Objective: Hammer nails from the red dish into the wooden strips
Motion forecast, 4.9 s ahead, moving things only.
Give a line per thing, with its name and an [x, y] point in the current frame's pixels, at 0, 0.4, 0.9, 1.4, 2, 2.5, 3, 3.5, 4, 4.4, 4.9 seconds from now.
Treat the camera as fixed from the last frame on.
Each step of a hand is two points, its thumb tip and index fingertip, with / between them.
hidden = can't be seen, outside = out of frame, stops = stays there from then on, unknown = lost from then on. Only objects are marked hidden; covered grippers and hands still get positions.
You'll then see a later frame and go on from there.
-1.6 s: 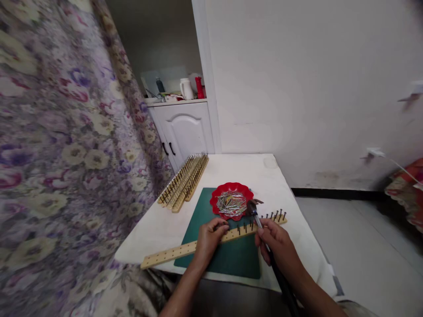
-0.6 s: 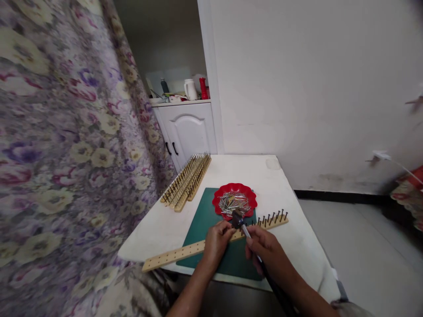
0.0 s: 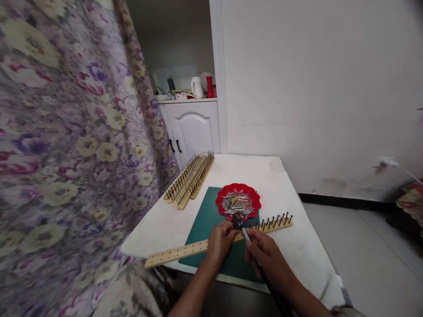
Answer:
claw hammer with black grip: [254, 252] [266, 245] [272, 243] [269, 241] [266, 241] [268, 240] [268, 243] [268, 243] [269, 244] [269, 245] [261, 254]
metal nail: hidden hidden hidden hidden [234, 198] [234, 197] [252, 235] [252, 235] [236, 236] stops
left hand: [235, 231]/[234, 237] [237, 233]/[237, 235] [234, 208]/[236, 209] [234, 206]/[236, 209] [232, 203]/[234, 204] [234, 196]/[232, 197] [246, 236]/[247, 239] [249, 238]/[248, 232] [234, 235]/[234, 239] [237, 234]/[239, 239] [237, 235]/[238, 239]
right hand: [244, 241]/[241, 239] [257, 230]/[254, 229] [262, 227]/[260, 229] [260, 226]/[258, 227] [258, 225]/[256, 227] [258, 223]/[257, 222] [256, 227]/[256, 222] [256, 229]/[255, 221] [259, 227]/[257, 223] [257, 230]/[257, 226] [252, 242]/[248, 241]

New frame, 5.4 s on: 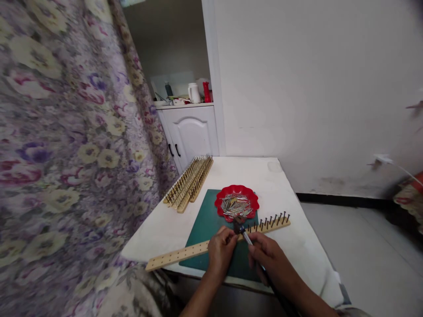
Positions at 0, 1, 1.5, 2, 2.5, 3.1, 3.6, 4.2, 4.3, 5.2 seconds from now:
claw hammer with black grip: [256, 254] [267, 242] [266, 240] [267, 240] [265, 245] [261, 251] [249, 258] [247, 256] [247, 257] [265, 242]
long wooden strip partly filled with nails: [221, 242] [221, 242] [221, 242] [221, 242] [221, 242] [221, 242] [221, 242] [221, 242] [221, 242] [230, 240]
metal nail: hidden hidden hidden [231, 194] [224, 227] [230, 232] [229, 234] [229, 235] [229, 234] [235, 231]
left hand: [235, 236]/[237, 242] [228, 209]/[231, 211] [233, 201]/[233, 202] [231, 194]/[231, 197] [225, 225]/[225, 228] [228, 233]/[230, 236] [228, 234]/[231, 236] [227, 235]/[229, 237] [227, 234]/[230, 237] [229, 244]/[231, 237]
right hand: [247, 245]/[244, 243] [258, 229]/[255, 229] [258, 228]/[256, 229] [258, 228]/[257, 229] [256, 231]/[254, 231] [250, 236]/[248, 235] [238, 244]/[237, 242] [235, 246]/[234, 243] [236, 245]/[234, 243] [256, 228]/[254, 226]

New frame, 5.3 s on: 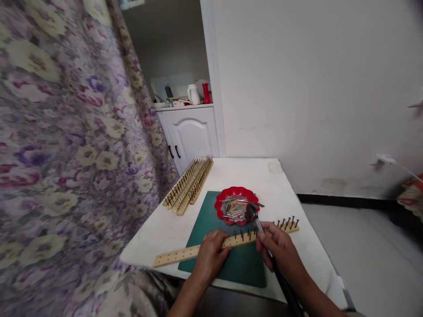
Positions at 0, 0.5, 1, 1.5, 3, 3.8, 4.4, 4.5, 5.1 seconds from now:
claw hammer with black grip: [266, 246] [271, 242] [273, 243] [273, 247] [257, 265] [270, 245] [272, 245] [272, 245] [270, 249]
metal nail: hidden hidden [235, 205] [221, 230] [236, 240] stops
metal nail: hidden hidden hidden hidden hidden hidden hidden [225, 203] [216, 229]
left hand: [229, 247]/[230, 240] [229, 208]/[228, 208] [234, 207]/[235, 210] [221, 228]/[220, 231] [234, 241]/[237, 245] [230, 211]/[231, 212] [229, 207]/[230, 207] [226, 207]/[228, 207] [211, 236]/[216, 238]
right hand: [258, 231]/[255, 228] [262, 227]/[259, 226] [264, 226]/[261, 225] [263, 229]/[260, 229] [245, 253]/[243, 251] [261, 230]/[258, 230] [263, 230]/[260, 230] [262, 229]/[260, 230] [260, 232]/[258, 233]

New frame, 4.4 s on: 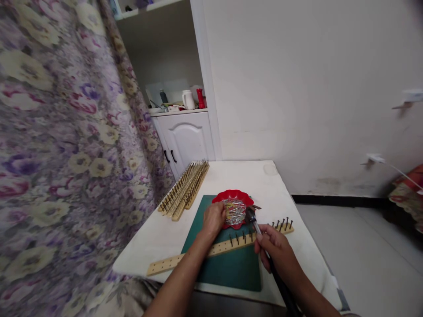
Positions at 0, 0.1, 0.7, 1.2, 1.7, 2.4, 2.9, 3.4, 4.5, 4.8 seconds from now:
claw hammer with black grip: [265, 247] [265, 248] [263, 252] [263, 252] [259, 254] [244, 266] [243, 265] [248, 259] [264, 242] [264, 239]
metal nail: hidden [221, 207] [212, 234] [214, 229] [224, 239] [226, 241] stops
left hand: [224, 211]/[226, 211] [221, 211]/[223, 211] [206, 241]/[212, 243] [213, 235]/[216, 231] [223, 240]/[224, 243] [225, 242]/[225, 246] [224, 243]/[225, 247] [222, 249]/[223, 244] [220, 218]/[223, 223] [219, 210]/[228, 210]
right hand: [256, 233]/[254, 233] [255, 232]/[253, 233] [253, 235]/[252, 236] [253, 236]/[251, 237] [249, 239]/[248, 238] [232, 254]/[229, 251] [231, 253]/[229, 251] [239, 247]/[237, 244] [256, 229]/[253, 227] [257, 226]/[253, 225]

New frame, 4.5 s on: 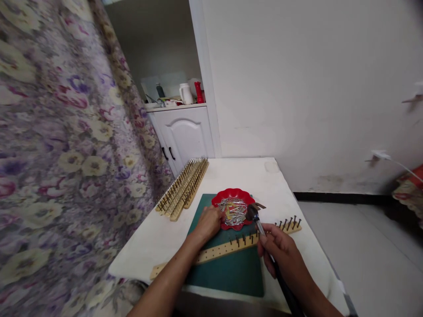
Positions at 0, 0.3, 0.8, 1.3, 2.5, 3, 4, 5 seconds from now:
claw hammer with black grip: [268, 247] [268, 244] [267, 243] [267, 246] [265, 261] [267, 269] [267, 269] [252, 279]
metal nail: hidden hidden hidden [230, 204] [243, 261] [244, 276] [232, 247] [231, 248]
left hand: [220, 218]/[224, 224] [219, 210]/[228, 210] [225, 203]/[227, 206] [228, 205]/[230, 203] [240, 253]/[236, 253] [243, 276]/[245, 278] [231, 248]/[234, 249] [230, 250]/[233, 252]
right hand: [259, 233]/[255, 230] [260, 230]/[256, 228] [258, 229]/[255, 228] [258, 229]/[255, 230] [248, 248]/[250, 237] [251, 259]/[251, 245] [252, 259]/[251, 249] [240, 268]/[238, 264]

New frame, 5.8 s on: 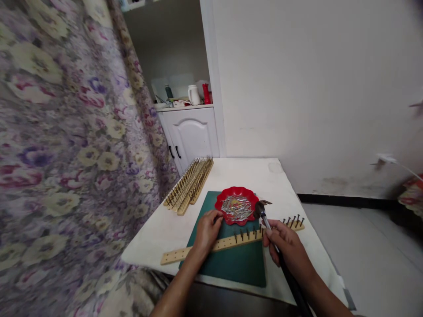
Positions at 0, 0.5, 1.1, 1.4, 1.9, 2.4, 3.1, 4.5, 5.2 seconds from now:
claw hammer with black grip: [275, 243] [275, 240] [275, 240] [274, 241] [274, 242] [270, 245] [271, 257] [259, 261] [246, 264]
metal nail: hidden hidden hidden hidden [230, 203] [237, 221] [256, 255] [228, 237] [229, 238]
left hand: [221, 218]/[225, 218] [238, 210]/[239, 207] [228, 197]/[231, 199] [228, 206]/[230, 208] [230, 210]/[231, 211] [236, 225]/[238, 227] [255, 259]/[251, 256] [227, 237]/[229, 242] [225, 240]/[227, 246]
right hand: [265, 227]/[264, 228] [267, 225]/[265, 226] [266, 225]/[264, 226] [266, 226]/[264, 227] [265, 227]/[263, 227] [255, 233]/[257, 226] [256, 248]/[256, 237] [248, 251]/[246, 243] [236, 255]/[234, 251]

